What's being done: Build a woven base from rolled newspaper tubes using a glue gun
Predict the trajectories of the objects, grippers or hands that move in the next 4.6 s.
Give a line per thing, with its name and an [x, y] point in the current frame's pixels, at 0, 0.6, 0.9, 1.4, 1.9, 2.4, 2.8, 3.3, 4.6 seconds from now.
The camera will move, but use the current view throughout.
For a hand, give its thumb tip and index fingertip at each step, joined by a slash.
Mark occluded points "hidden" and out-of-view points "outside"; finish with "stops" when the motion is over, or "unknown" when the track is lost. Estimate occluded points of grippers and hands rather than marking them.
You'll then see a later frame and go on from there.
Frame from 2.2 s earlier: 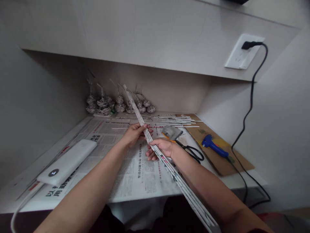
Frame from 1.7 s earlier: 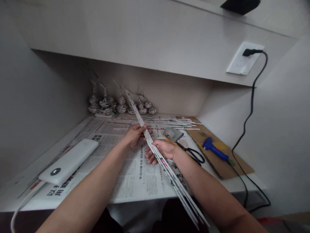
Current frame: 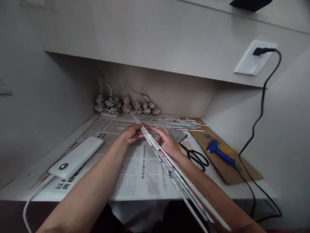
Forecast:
bundle of rolled newspaper tubes: [154, 142] [154, 129] [156, 124] [157, 126] [155, 122] [157, 122] [155, 122] [153, 123] [152, 124]
left hand: [143, 124]/[144, 125] [152, 129]/[152, 130] [156, 129]/[156, 130] [158, 129]/[158, 129] [158, 129]/[160, 130] [159, 129]/[160, 132] [156, 129]/[159, 131] [156, 130]/[158, 128] [152, 126]/[153, 125]
right hand: [152, 142]/[151, 130] [148, 144]/[149, 143] [152, 138]/[154, 139] [155, 137]/[156, 134] [155, 137]/[154, 133] [155, 138]/[153, 137] [153, 139]/[152, 135] [154, 135]/[150, 136] [154, 136]/[150, 143]

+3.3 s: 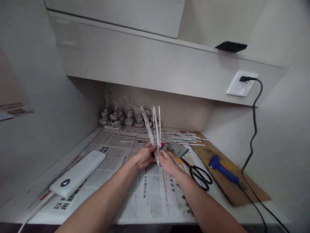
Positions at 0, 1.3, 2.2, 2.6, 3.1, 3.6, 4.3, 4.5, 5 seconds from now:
left hand: [158, 145]/[160, 143] [154, 141]/[155, 139] [151, 136]/[156, 140] [158, 144]/[157, 141] [158, 144]/[156, 143] [158, 143]/[157, 143] [157, 145]/[155, 144] stops
right hand: [157, 149]/[152, 151] [156, 151]/[152, 158] stops

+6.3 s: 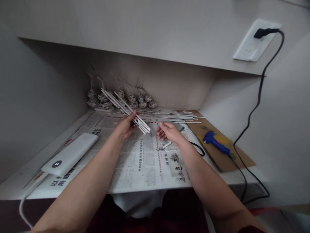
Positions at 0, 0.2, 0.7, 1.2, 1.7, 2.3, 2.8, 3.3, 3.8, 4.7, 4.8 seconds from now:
bundle of rolled newspaper tubes: [127, 111] [128, 111] [129, 112] [130, 115] [133, 111] [140, 113] [132, 112] [137, 113] stops
single rolled newspaper tube: hidden hidden hidden hidden hidden hidden [148, 134] [148, 138] [149, 138] [149, 141] [149, 141]
small paper tube offcuts: [166, 145] [166, 145] [161, 146] [152, 157] [187, 129] [187, 133] stops
left hand: [137, 112]/[137, 114] [137, 112]/[138, 115] [137, 113]/[137, 115] [138, 114]/[138, 116] [143, 116]/[142, 118] [146, 118]/[146, 119] [144, 118]/[144, 117] [148, 121]/[148, 119] [149, 123]/[148, 122] stops
right hand: [158, 122]/[157, 132] [155, 132]/[156, 135] [163, 151]/[161, 146] [155, 160]/[155, 157] [188, 132]/[188, 132] [146, 134]/[148, 135] [145, 136]/[148, 137] [143, 137]/[148, 139] [146, 136]/[148, 138] [214, 145]/[215, 137] [213, 144]/[215, 137]

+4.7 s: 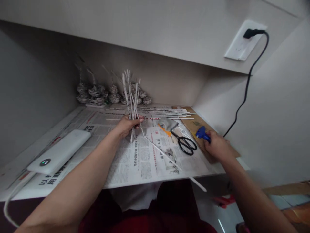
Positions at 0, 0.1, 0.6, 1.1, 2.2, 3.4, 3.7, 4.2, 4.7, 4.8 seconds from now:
bundle of rolled newspaper tubes: [132, 108] [132, 108] [133, 108] [133, 108] [133, 108] [129, 111] [118, 107] [129, 107] [130, 103] [129, 101]
blue hot glue gun: [204, 135] [204, 134] [200, 127] hidden [155, 132] [157, 136] stops
left hand: [144, 121]/[143, 118] [145, 121]/[143, 118] [145, 120]/[143, 118] [145, 120]/[143, 118] [145, 120]/[142, 118] [141, 116]/[137, 118] [126, 106]/[129, 111] [135, 110]/[137, 114] [138, 110]/[138, 112] [138, 110]/[138, 111]
right hand: [206, 139]/[207, 132] [205, 138]/[207, 131] [199, 134]/[197, 134] unknown

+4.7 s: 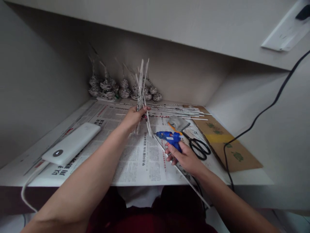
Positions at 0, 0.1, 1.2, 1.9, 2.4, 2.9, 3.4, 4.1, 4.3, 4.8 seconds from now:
bundle of rolled newspaper tubes: [141, 98] [141, 96] [149, 93] [158, 94] [160, 96] [159, 95] [159, 96] [131, 84] [153, 96] [159, 125]
left hand: [150, 107]/[149, 109] [150, 107]/[150, 108] [155, 111]/[154, 111] [158, 114]/[159, 113] [158, 115]/[160, 114] [157, 115]/[158, 113] [158, 115]/[158, 114] [146, 100]/[151, 108] [155, 121]/[151, 119] [150, 142]/[149, 134]

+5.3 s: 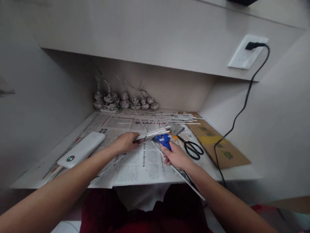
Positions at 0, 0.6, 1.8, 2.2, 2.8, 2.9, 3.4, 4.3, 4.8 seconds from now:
bundle of rolled newspaper tubes: [149, 135] [148, 126] [153, 133] [150, 132] [150, 126] [154, 127] [154, 130] [153, 130] [146, 111]
blue hot glue gun: [163, 140] [163, 140] [177, 119] [172, 128] [164, 143] [163, 145] [161, 138] [162, 138] [161, 141]
single rolled newspaper tube: [136, 144] [143, 144] [147, 143] stops
left hand: [139, 144]/[138, 143] [139, 140]/[139, 140] [146, 143]/[141, 141] [145, 143]/[139, 143] [146, 140]/[144, 136] [147, 141]/[148, 135] [148, 142]/[149, 137] [147, 142]/[149, 136] [147, 122]/[146, 125]
right hand: [161, 146]/[163, 149] [160, 146]/[163, 149] [174, 122]/[172, 124] unknown

